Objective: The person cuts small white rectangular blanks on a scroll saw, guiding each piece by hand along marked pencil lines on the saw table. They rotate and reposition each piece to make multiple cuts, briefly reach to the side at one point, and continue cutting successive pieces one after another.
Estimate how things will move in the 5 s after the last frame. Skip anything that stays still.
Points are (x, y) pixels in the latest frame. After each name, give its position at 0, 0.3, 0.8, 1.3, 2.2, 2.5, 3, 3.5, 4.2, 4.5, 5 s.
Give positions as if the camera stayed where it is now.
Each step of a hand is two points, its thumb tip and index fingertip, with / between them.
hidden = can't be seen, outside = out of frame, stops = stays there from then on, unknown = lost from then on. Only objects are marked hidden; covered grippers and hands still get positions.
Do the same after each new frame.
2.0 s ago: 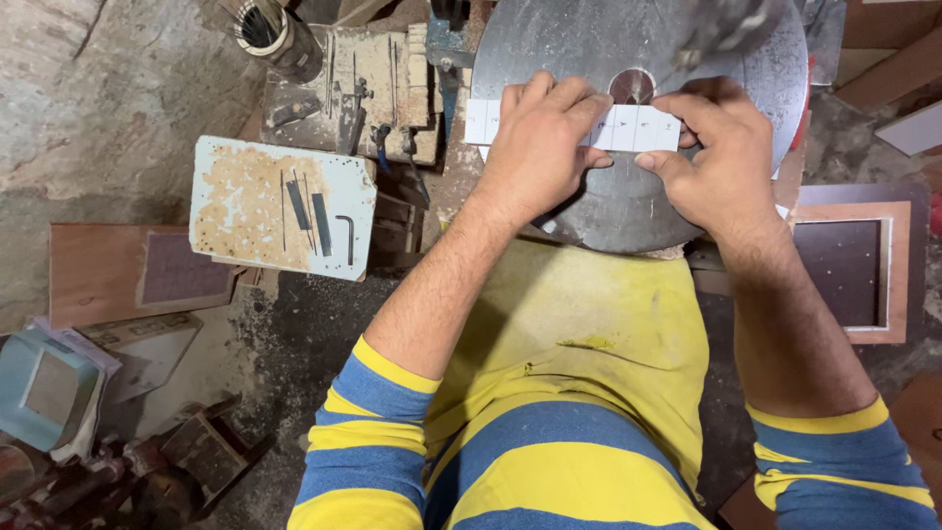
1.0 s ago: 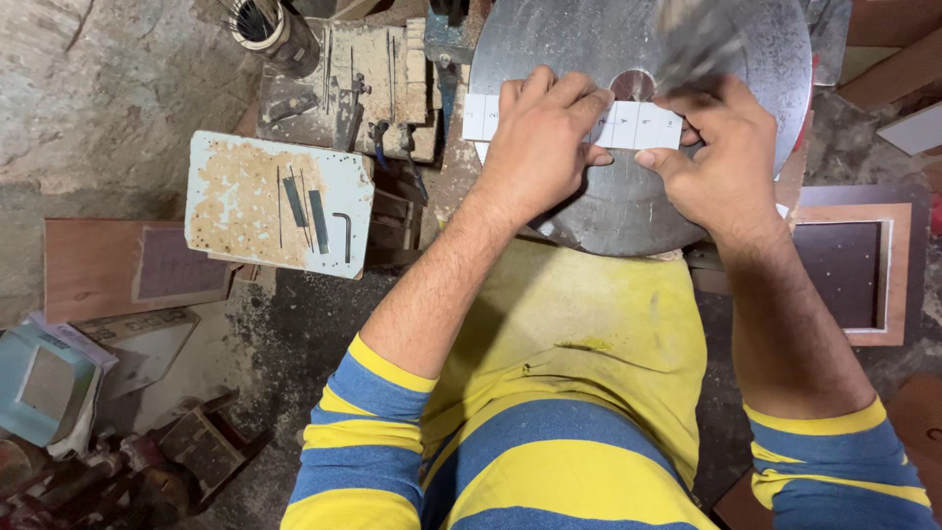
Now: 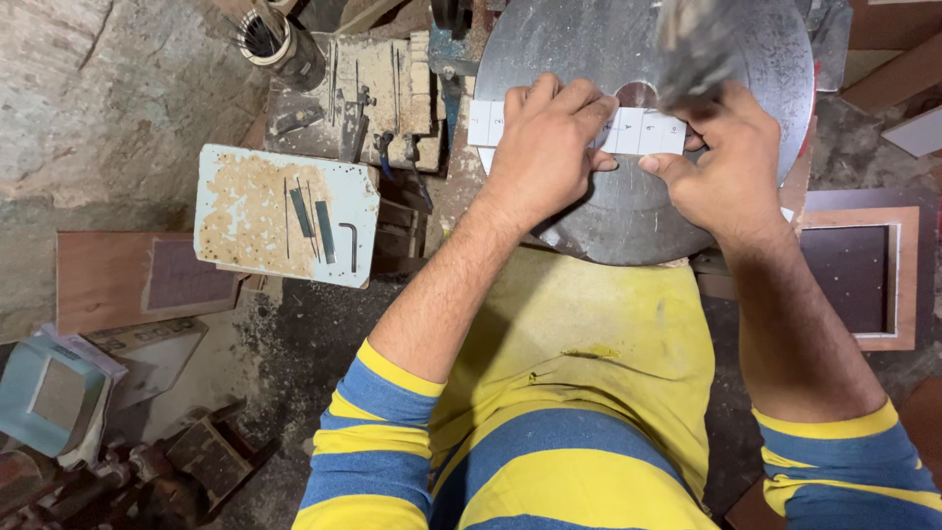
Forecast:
white pencil-marked strip: (620, 130) (621, 126) (622, 123) (623, 119) (626, 109) (624, 106) (625, 101) (624, 97) (623, 90) (624, 73) (626, 158)
left hand: (612, 164)/(609, 102) (612, 160)/(611, 98) (611, 158)/(613, 99) (616, 153)/(615, 90) (617, 144)/(618, 81) (617, 140)/(619, 79) (621, 135)/(621, 75) (620, 134)/(619, 69) (621, 124)/(619, 65) (620, 110)/(615, 54) (598, 187)/(614, 133)
right hand: (646, 160)/(661, 113) (649, 155)/(664, 110) (649, 150)/(668, 107) (648, 149)/(667, 99) (653, 140)/(675, 108) (655, 134)/(673, 89) (656, 132)/(677, 88) (658, 127)/(679, 94) (656, 122)/(679, 85) (653, 118)/(678, 67) (647, 200)/(670, 132)

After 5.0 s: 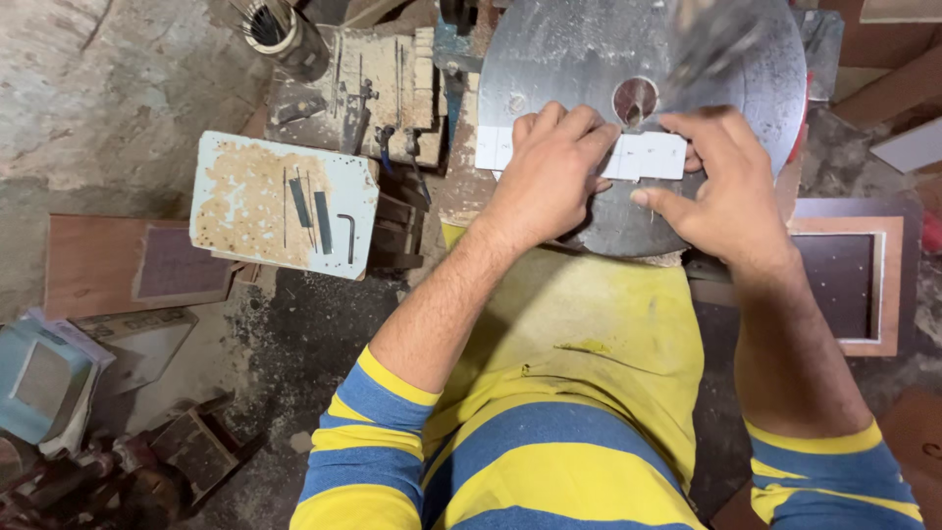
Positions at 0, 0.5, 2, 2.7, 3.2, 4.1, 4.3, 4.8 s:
white pencil-marked strip: (624, 156) (618, 146) (622, 131) (625, 125) (626, 119) (625, 108) (626, 104) (628, 99)
left hand: (596, 184)/(613, 132) (599, 179)/(603, 126) (610, 165)/(610, 103) (612, 158)/(614, 94) (613, 154)/(615, 95) (617, 141)/(617, 80) (615, 139)/(616, 81) (616, 132)/(618, 74)
right hand: (643, 198)/(667, 132) (637, 181)/(658, 127) (654, 166)/(665, 125) (659, 160)/(671, 119) (659, 153)/(667, 110) (659, 143)/(672, 102) (657, 137)/(674, 97) (655, 122)/(691, 71)

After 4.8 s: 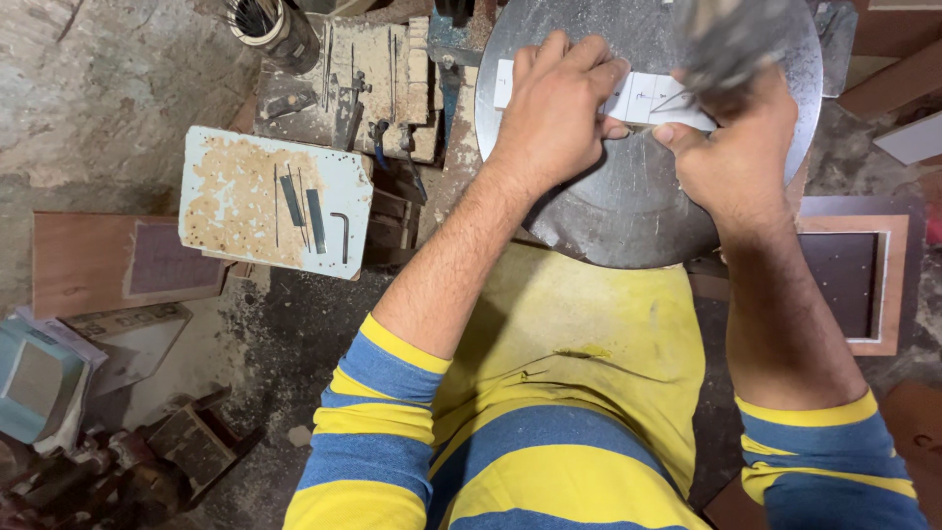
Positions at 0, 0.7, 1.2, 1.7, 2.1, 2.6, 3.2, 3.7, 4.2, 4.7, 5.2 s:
white pencil-marked strip: (631, 97) (635, 86) (622, 145) (633, 163) (633, 158) (632, 137) (634, 133) (635, 132) (640, 130) (640, 125) (644, 121)
left hand: (619, 132)/(622, 71) (624, 119)/(624, 55) (593, 171)/(606, 117) (603, 189)/(619, 135) (609, 187)/(624, 115) (613, 170)/(622, 109) (614, 162)/(624, 105) (611, 163)/(621, 105) (613, 160)/(623, 100) (615, 157)/(628, 95) (617, 154)/(629, 90)
right hand: (659, 122)/(698, 69) (660, 121)/(680, 77) (658, 179)/(670, 133) (647, 212)/(687, 134) (639, 187)/(656, 142) (646, 167)/(661, 124) (654, 164)/(663, 124) (648, 164)/(664, 123) (657, 162)/(670, 118) (658, 156)/(667, 115) (662, 156)/(672, 110)

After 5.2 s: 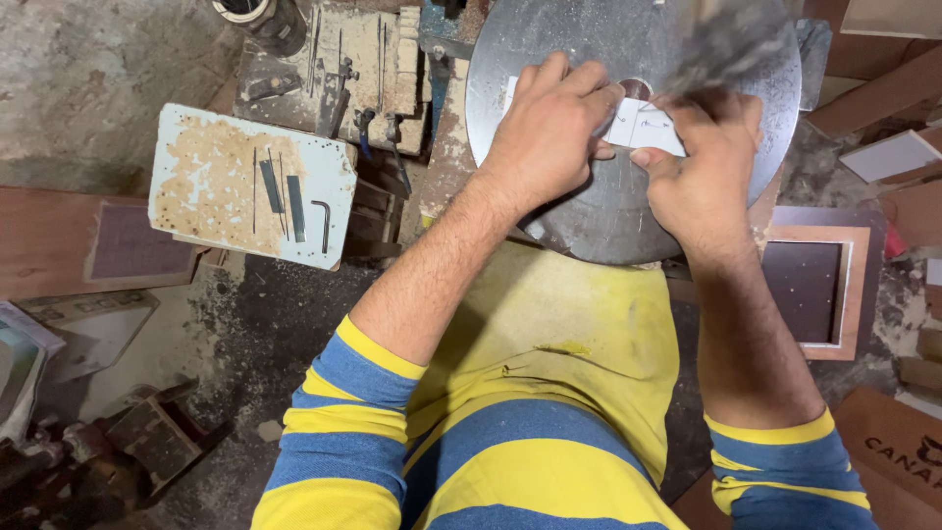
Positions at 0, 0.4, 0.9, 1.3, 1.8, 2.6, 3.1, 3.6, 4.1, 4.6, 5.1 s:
white pencil-marked strip: (630, 122) (630, 117) (632, 112) (632, 109) (630, 103) (632, 94) (633, 85) (623, 157) (621, 159) (623, 143) (625, 136)
left hand: (603, 153)/(617, 90) (607, 149)/(617, 90) (606, 145)/(616, 85) (608, 139)/(617, 84) (611, 137)/(620, 77) (616, 126)/(625, 70) (617, 113)/(624, 54) (589, 176)/(609, 124) (588, 186)/(597, 126) (593, 173)/(601, 111) (598, 164)/(602, 103)
right hand: (646, 158)/(657, 113) (645, 152)/(654, 116) (645, 149)/(661, 95) (647, 142)/(662, 93) (643, 134)/(677, 78) (649, 131)/(667, 83) (647, 117)/(678, 58) (635, 191)/(649, 140) (634, 190)/(643, 151) (632, 176)/(640, 136) (638, 172)/(647, 132)

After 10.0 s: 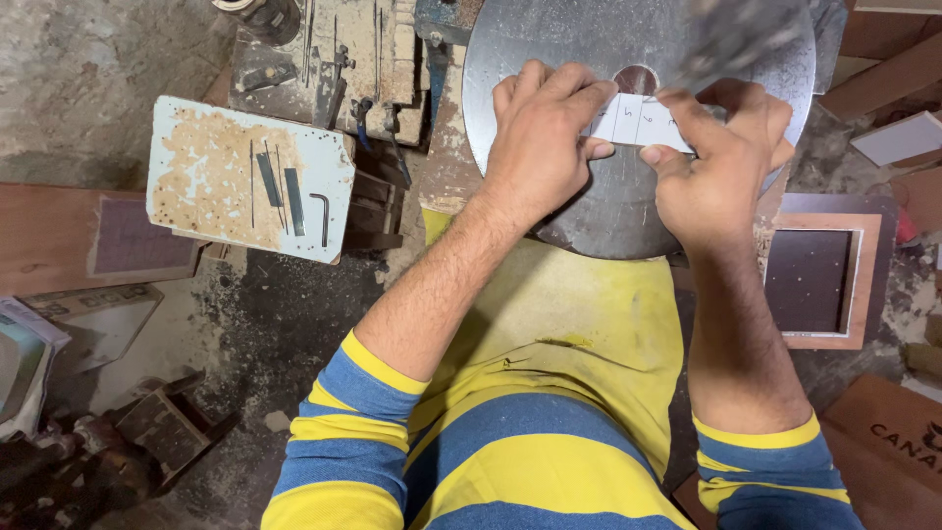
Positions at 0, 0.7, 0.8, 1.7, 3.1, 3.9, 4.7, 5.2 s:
white pencil-marked strip: (637, 119) (636, 120) (636, 118) (638, 108) (637, 93) (640, 84) (638, 73) (616, 136)
left hand: (608, 146)/(614, 85) (604, 148)/(613, 85) (602, 147)/(614, 85) (606, 137)/(617, 75) (613, 120)/(619, 57) (611, 112)/(620, 52) (616, 97)/(624, 35) (597, 164)/(604, 101)
right hand: (650, 158)/(660, 113) (645, 159)/(661, 124) (647, 158)/(662, 110) (649, 152)/(660, 102) (647, 132)/(667, 92) (653, 127)/(668, 77) (650, 114)/(687, 57) (654, 170)/(662, 124)

